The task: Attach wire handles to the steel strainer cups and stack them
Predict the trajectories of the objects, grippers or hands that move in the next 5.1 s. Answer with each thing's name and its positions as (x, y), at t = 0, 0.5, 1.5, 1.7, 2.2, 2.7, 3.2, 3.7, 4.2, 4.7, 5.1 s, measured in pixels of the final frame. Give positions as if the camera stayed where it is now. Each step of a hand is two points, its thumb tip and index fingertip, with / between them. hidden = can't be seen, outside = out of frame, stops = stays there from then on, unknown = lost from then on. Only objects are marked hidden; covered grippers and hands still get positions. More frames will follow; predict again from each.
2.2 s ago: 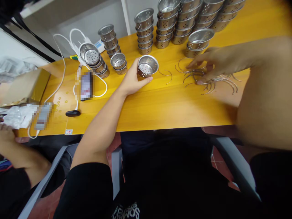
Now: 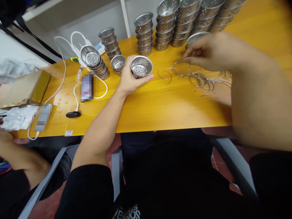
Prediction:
perforated steel strainer cup: (141, 68) (145, 67) (152, 71) (153, 72) (151, 73) (151, 72) (150, 70) (149, 69) (148, 71) stops
curved wire handle: (180, 64) (172, 52) (158, 64) (156, 67) (153, 70) (153, 70) (157, 66) (156, 68) hidden hidden hidden
left hand: (149, 79)/(144, 57) (150, 78)/(146, 56) (160, 83)/(152, 60) (160, 82)/(154, 66) (155, 84)/(154, 65) (156, 83)/(153, 65) (154, 79)/(150, 60) (156, 77)/(150, 59) (153, 80)/(148, 61) (153, 80)/(147, 61) (154, 81)/(150, 61)
right hand: (184, 62)/(185, 61) (164, 58)/(174, 56) (149, 67)/(149, 63) (153, 66)/(155, 69) (153, 79)/(161, 71) (152, 79)/(159, 72) (156, 70)/(157, 63) (154, 74)/(155, 70) (154, 79)/(152, 75) (154, 77)/(150, 74) (153, 80)/(148, 78)

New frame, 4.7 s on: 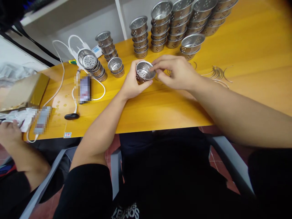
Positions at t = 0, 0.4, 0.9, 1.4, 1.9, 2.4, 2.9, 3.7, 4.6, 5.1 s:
perforated steel strainer cup: (145, 72) (146, 73) (145, 71) (129, 63) (115, 56) (114, 61) stops
perforated steel strainer cup: (193, 43) (193, 43) (193, 43) (193, 43) (193, 43) (193, 43) (193, 43) (191, 43) (149, 70) (145, 70)
right hand: (150, 79)/(147, 75) (149, 82)/(145, 79) (152, 77)/(144, 75) (158, 66)/(150, 62) (155, 68)/(151, 64) (153, 71)/(150, 67) (153, 71)/(151, 66) (184, 55)/(190, 49) (156, 81)/(153, 67) (191, 80)/(189, 77)

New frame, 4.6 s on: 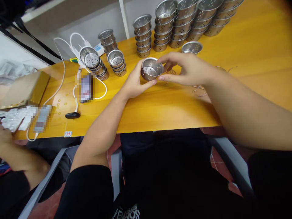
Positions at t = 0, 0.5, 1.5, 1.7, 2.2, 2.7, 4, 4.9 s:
perforated steel strainer cup: (151, 69) (147, 70) (144, 67) (142, 66) (143, 68) (143, 67) (152, 73) (151, 75)
curved wire handle: hidden (188, 77) (176, 61) (170, 60) (164, 62) (163, 59) (158, 66) (153, 72)
left hand: (157, 82)/(151, 61) (150, 81)/(146, 60) (149, 82)/(142, 58) (148, 77)/(139, 55) (151, 80)/(143, 55) (150, 78)/(142, 55) (159, 85)/(152, 62) (156, 87)/(153, 68)
right hand: (159, 81)/(156, 67) (193, 80)/(191, 77) (181, 62)/(181, 61) (170, 63)/(171, 63) (161, 66)/(166, 65) (157, 64)/(167, 63) (149, 70)/(157, 69) (154, 76)/(159, 72)

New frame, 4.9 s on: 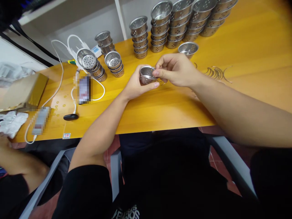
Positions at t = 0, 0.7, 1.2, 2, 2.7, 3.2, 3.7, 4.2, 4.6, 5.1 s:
perforated steel strainer cup: (148, 75) (147, 74) (147, 72) (145, 71) (145, 75) (143, 70) (114, 54) stops
left hand: (153, 88)/(151, 69) (153, 86)/(149, 67) (154, 82)/(147, 65) (152, 83)/(146, 62) (151, 86)/(146, 66) (150, 82)/(143, 60) (127, 57)/(108, 42) (126, 52)/(112, 50) (123, 55)/(108, 45) (125, 52)/(111, 47)
right hand: (151, 77)/(156, 73) (149, 77)/(153, 70) (150, 72)/(151, 64) (150, 79)/(148, 74) (152, 82)/(146, 82) (150, 83)/(144, 73) (153, 75)/(146, 64) (153, 76)/(145, 67) (151, 78)/(145, 68) (150, 80)/(146, 72)

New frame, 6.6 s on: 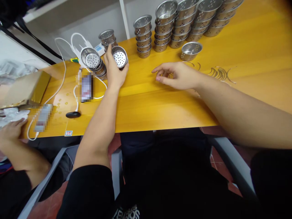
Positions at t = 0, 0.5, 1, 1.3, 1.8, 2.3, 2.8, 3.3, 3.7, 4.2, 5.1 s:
perforated steel strainer cup: (119, 57) (118, 56) (117, 56) (118, 55) (138, 58) (139, 59) (140, 58) (138, 58) (139, 58) (141, 55) (147, 57)
short stack of steel strainer cups: hidden hidden hidden (126, 68) (142, 72) (142, 73) (140, 71) (141, 74) (142, 75) (143, 74) (147, 75)
left hand: (134, 64)/(114, 41) (132, 65)/(113, 39) (131, 63)/(109, 42) (133, 61)/(115, 46) (144, 73)/(132, 46) (145, 72)/(138, 47) (147, 75)/(140, 54) (149, 74)/(139, 57) (146, 70)/(139, 60) (147, 68)/(140, 57) (147, 74)/(144, 58)
right hand: (153, 82)/(150, 75) (153, 81)/(150, 75) (152, 82)/(150, 75) (152, 82)/(150, 75) (151, 82)/(146, 70) (150, 83)/(146, 72) (148, 84)/(145, 71) (149, 83)/(145, 69) (149, 84)/(145, 66) (148, 82)/(146, 66) (149, 79)/(146, 63)

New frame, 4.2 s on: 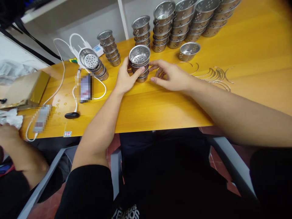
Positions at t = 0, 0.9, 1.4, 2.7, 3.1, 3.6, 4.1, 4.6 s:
perforated steel strainer cup: (140, 56) (145, 58) (143, 59) (139, 55) (113, 52) stops
short stack of steel strainer cups: (141, 74) (145, 75) (145, 75) (140, 72) (120, 66) stops
tall stack of steel strainer cups: (93, 63) (93, 63) (93, 63) (93, 63) (93, 63) (93, 64) (100, 73) (100, 73)
left hand: (146, 68)/(139, 58) (146, 74)/(143, 59) (146, 75)/(142, 59) (145, 75)/(136, 53) (127, 62)/(111, 48) (128, 58)/(120, 50) (128, 58)/(121, 45) (123, 56)/(105, 35)
right hand: (147, 83)/(145, 66) (147, 80)/(145, 64) (148, 79)/(145, 62) (152, 69)/(150, 43) (153, 71)/(148, 52) (154, 70)/(148, 52) (154, 70)/(149, 52) (154, 70)/(149, 57)

